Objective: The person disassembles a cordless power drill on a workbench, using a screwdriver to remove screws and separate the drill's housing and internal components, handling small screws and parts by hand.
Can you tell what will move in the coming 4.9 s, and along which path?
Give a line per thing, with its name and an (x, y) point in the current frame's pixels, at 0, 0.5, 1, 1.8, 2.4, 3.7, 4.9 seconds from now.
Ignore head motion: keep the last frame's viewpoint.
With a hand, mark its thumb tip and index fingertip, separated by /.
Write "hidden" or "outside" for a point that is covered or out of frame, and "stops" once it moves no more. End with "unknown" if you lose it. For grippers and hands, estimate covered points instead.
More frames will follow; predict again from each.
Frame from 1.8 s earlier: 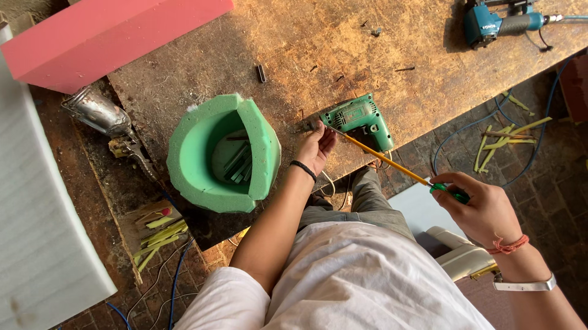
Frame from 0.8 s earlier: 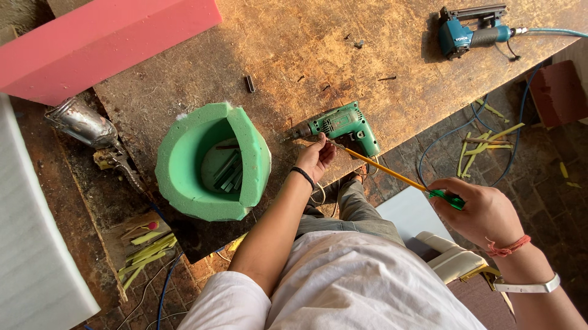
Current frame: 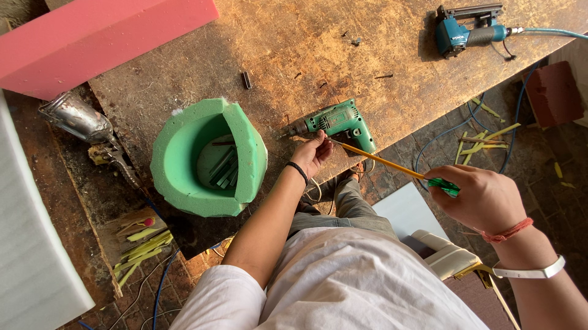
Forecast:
green power drill: (340, 119) (340, 119) (316, 123) (347, 110) (357, 108) stops
yellow screwdriver with green handle: (390, 164) (383, 151) (381, 141) (379, 123) (361, 125) (373, 128) (373, 133)
left hand: (322, 131)/(326, 138) (326, 132)/(331, 135) (316, 132)/(308, 118) (329, 136)/(318, 120) (354, 130)/(356, 123) (360, 129)/(364, 123) (358, 130)/(355, 126)
right hand: (431, 188)/(428, 177) (415, 168)/(411, 160) (346, 132)/(347, 125) (421, 132)/(408, 121) (368, 134)/(376, 116) (403, 134)/(403, 120) (377, 155)/(396, 123)

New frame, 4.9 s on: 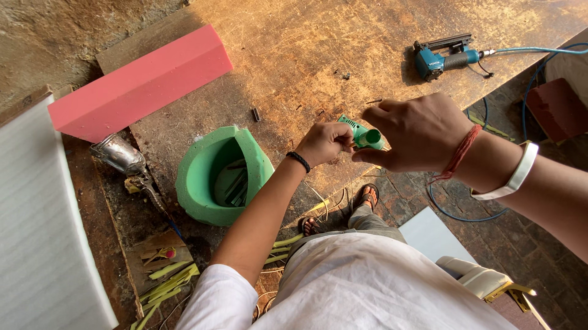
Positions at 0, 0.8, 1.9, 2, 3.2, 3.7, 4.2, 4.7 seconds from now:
green power drill: (354, 129) (354, 129) (349, 135) (350, 134) (350, 135) (347, 136) (339, 137) (339, 137)
yellow screwdriver with green handle: (362, 142) (366, 138) (382, 147) (381, 150) (373, 151) (398, 159) (389, 120) (388, 137)
left hand: (352, 145)/(349, 141) (356, 147)/(357, 142) (337, 158)/(323, 153) (337, 160)/(324, 155) (338, 160)/(324, 156) (340, 163)/(325, 158) (310, 149)/(306, 151) (308, 123)/(303, 117)
right hand: (361, 154)/(376, 128) (375, 147)/(405, 135) (402, 160)/(402, 130) (410, 158)/(397, 133) (409, 167)/(418, 165) (428, 159)/(432, 180) (432, 131)/(426, 136) (432, 146)/(426, 146)

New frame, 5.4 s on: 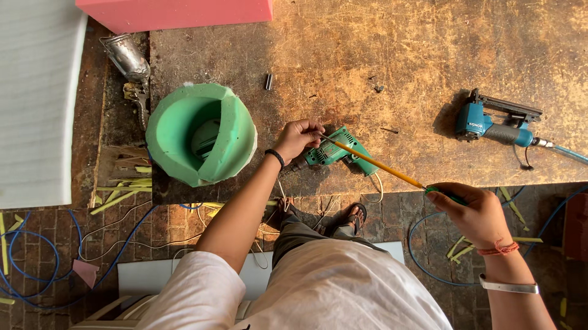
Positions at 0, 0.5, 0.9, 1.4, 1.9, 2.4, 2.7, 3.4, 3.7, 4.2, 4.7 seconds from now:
yellow screwdriver with green handle: (390, 171) (400, 184) (404, 196) (408, 202) (411, 206) (414, 209) (415, 209) (423, 205) (417, 185) (386, 148) (391, 140)
small dark screw: (318, 133) (332, 138) (341, 145) (349, 150) (351, 153) (354, 154) (356, 154) (368, 157) (363, 155) hidden hidden
left hand: (320, 134)/(323, 132) (329, 138)/(331, 137) (339, 140)/(342, 139) (345, 145)/(348, 143) (347, 146)/(350, 146) (349, 150)/(351, 150) (351, 149)/(353, 149) (365, 153)/(370, 155) (365, 152)/(372, 156) (365, 153)/(366, 148) (391, 154)/(400, 134)
right hand: (433, 197)/(435, 190) (441, 220)/(444, 212) (442, 235)/(448, 226) (443, 241)/(449, 232) (446, 243)/(452, 235) (449, 248)/(454, 239) (448, 249)/(454, 240) (443, 234)/(453, 228) (443, 207)/(452, 205) (414, 151)/(414, 144) (409, 137)/(433, 138)

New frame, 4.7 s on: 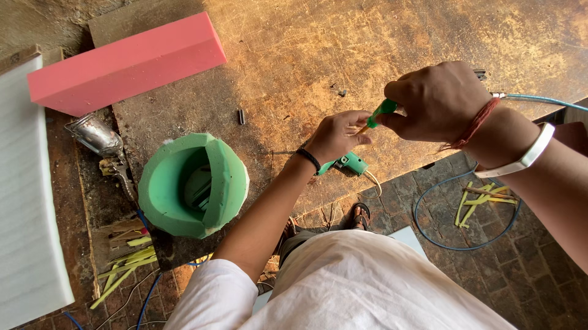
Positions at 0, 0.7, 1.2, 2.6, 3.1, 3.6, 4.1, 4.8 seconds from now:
yellow screwdriver with green handle: (366, 127) (375, 122) (363, 126) (371, 122) (373, 126) (371, 121) (378, 142) (377, 155)
left hand: (370, 141)/(371, 121) (370, 127)/(367, 119) (366, 128)/(363, 126) (375, 129)/(368, 123) (378, 139)/(383, 123) (370, 125)/(373, 125) (334, 173)/(321, 138) (338, 178)/(326, 142)
right hand: (381, 117)/(401, 112) (381, 111)/(403, 101) (370, 126)/(368, 107) (381, 114)/(410, 122) (396, 112)/(415, 111) (400, 111)/(394, 102) (416, 141)/(421, 137) (398, 156)/(405, 166)

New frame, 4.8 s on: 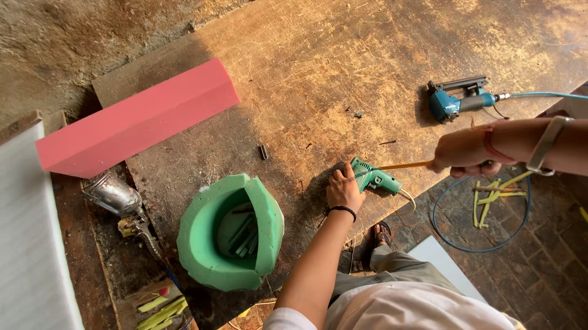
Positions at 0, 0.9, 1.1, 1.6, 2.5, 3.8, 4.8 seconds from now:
yellow screwdriver with green handle: (409, 165) (411, 161) (417, 162) (441, 149) (444, 213) (471, 215) (436, 172)
small dark screw: (309, 145) (309, 145) (309, 145) (311, 146) (385, 174) (400, 189) hidden
left hand: (363, 195)/(344, 162) (367, 197)/(350, 164) (367, 197)/(350, 164) (322, 154)/(314, 146) (366, 178)/(371, 178) (382, 187)/(387, 188) (407, 177)/(402, 167)
right hand: (433, 163)/(441, 171) (462, 158)/(456, 143) (462, 160)/(471, 161) (491, 166)/(485, 162) (489, 239)/(480, 230) (517, 237)/(506, 226) (470, 177)/(445, 155)

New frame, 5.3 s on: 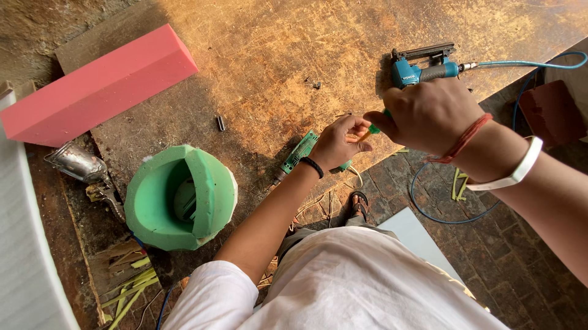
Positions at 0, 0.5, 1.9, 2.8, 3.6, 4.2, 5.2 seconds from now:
green power drill: (304, 149) (304, 149) (304, 149) (304, 149) (304, 149) (304, 149) (321, 162)
yellow screwdriver with green handle: (367, 135) (371, 137) (372, 133) (374, 137) (369, 135) (377, 141) (411, 179)
left hand: (368, 145)/(364, 133) (370, 145)/(367, 137) (376, 145)/(377, 130) (375, 144)/(381, 134) (370, 136)/(377, 130) (357, 150)/(356, 122) (310, 164)/(334, 145)
right hand: (378, 121)/(410, 119) (381, 128)/(417, 128) (386, 126)/(421, 121) (379, 129)/(413, 129) (385, 140)/(386, 103) (420, 135)/(417, 124) (457, 197)/(454, 197)

